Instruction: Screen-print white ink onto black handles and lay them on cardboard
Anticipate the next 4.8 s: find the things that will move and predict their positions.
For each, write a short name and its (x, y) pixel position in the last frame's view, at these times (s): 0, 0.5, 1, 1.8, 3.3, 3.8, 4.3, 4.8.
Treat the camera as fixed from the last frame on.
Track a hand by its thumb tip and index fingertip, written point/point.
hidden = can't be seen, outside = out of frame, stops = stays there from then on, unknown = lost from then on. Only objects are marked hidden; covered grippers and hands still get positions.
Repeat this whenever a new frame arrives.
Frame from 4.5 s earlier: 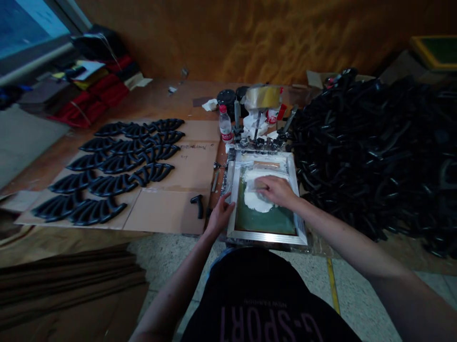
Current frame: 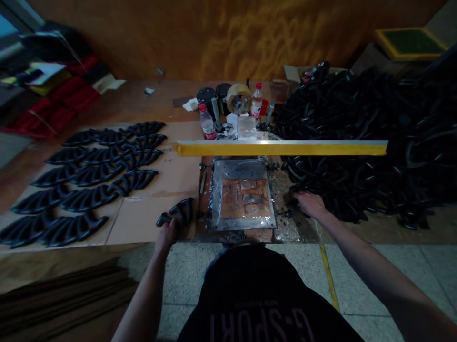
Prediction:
aluminium screen-printing frame: (275, 146) (279, 144) (260, 190) (254, 191) (278, 151) (278, 151) (258, 192) (254, 191)
ink-covered squeegee: (246, 127) (246, 127) (246, 127) (242, 193) (248, 129) (248, 129) (248, 129) (243, 197)
black curved handle: (293, 198) (245, 192) hidden hidden hidden hidden (160, 220) (160, 220)
black curved handle: hidden hidden hidden hidden (295, 173) (252, 190) hidden hidden
left hand: (174, 219)/(175, 226) (189, 157)/(199, 161) (213, 188)/(218, 185) (223, 200)/(220, 194) unknown
right hand: (299, 202)/(293, 197) (251, 191)/(252, 188) unknown

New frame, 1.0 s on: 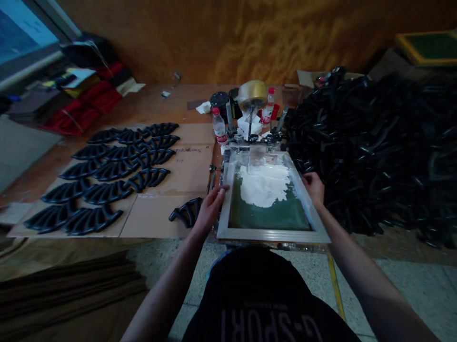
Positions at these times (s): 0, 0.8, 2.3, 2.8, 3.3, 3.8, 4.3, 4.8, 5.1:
aluminium screen-printing frame: (268, 195) (262, 195) (290, 157) (290, 157) (267, 197) (262, 195) (262, 194) (292, 167) (290, 148)
ink-covered squeegee: (257, 159) (251, 197) (260, 134) (260, 134) (260, 134) (252, 201) (252, 194) (256, 133) (256, 133)
black curved handle: hidden hidden (306, 180) (262, 194) hidden hidden hidden (255, 197) (251, 192)
left hand: (224, 190)/(228, 188) (231, 203)/(229, 196) unknown

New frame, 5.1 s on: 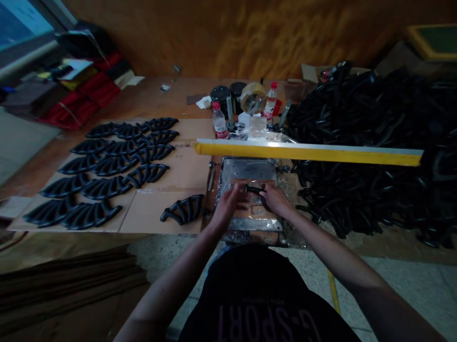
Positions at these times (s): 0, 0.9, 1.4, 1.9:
black curved handle: (191, 205) (191, 205) (191, 205) (181, 201)
black curved handle: (181, 209) (181, 209) (181, 209) (169, 202)
black curved handle: (171, 215) (171, 215) (163, 213) (146, 204)
black curved handle: (251, 190) (162, 221) (159, 222) (148, 211)
black curved handle: (266, 200) (283, 176) (244, 200) (250, 194)
left hand: (238, 182)/(245, 185) (174, 216)/(174, 228) (200, 213)/(187, 209) (188, 216)/(184, 207)
right hand: (258, 195)/(261, 194) (283, 180)/(280, 175) (241, 199)/(237, 199) (183, 219)/(187, 217)

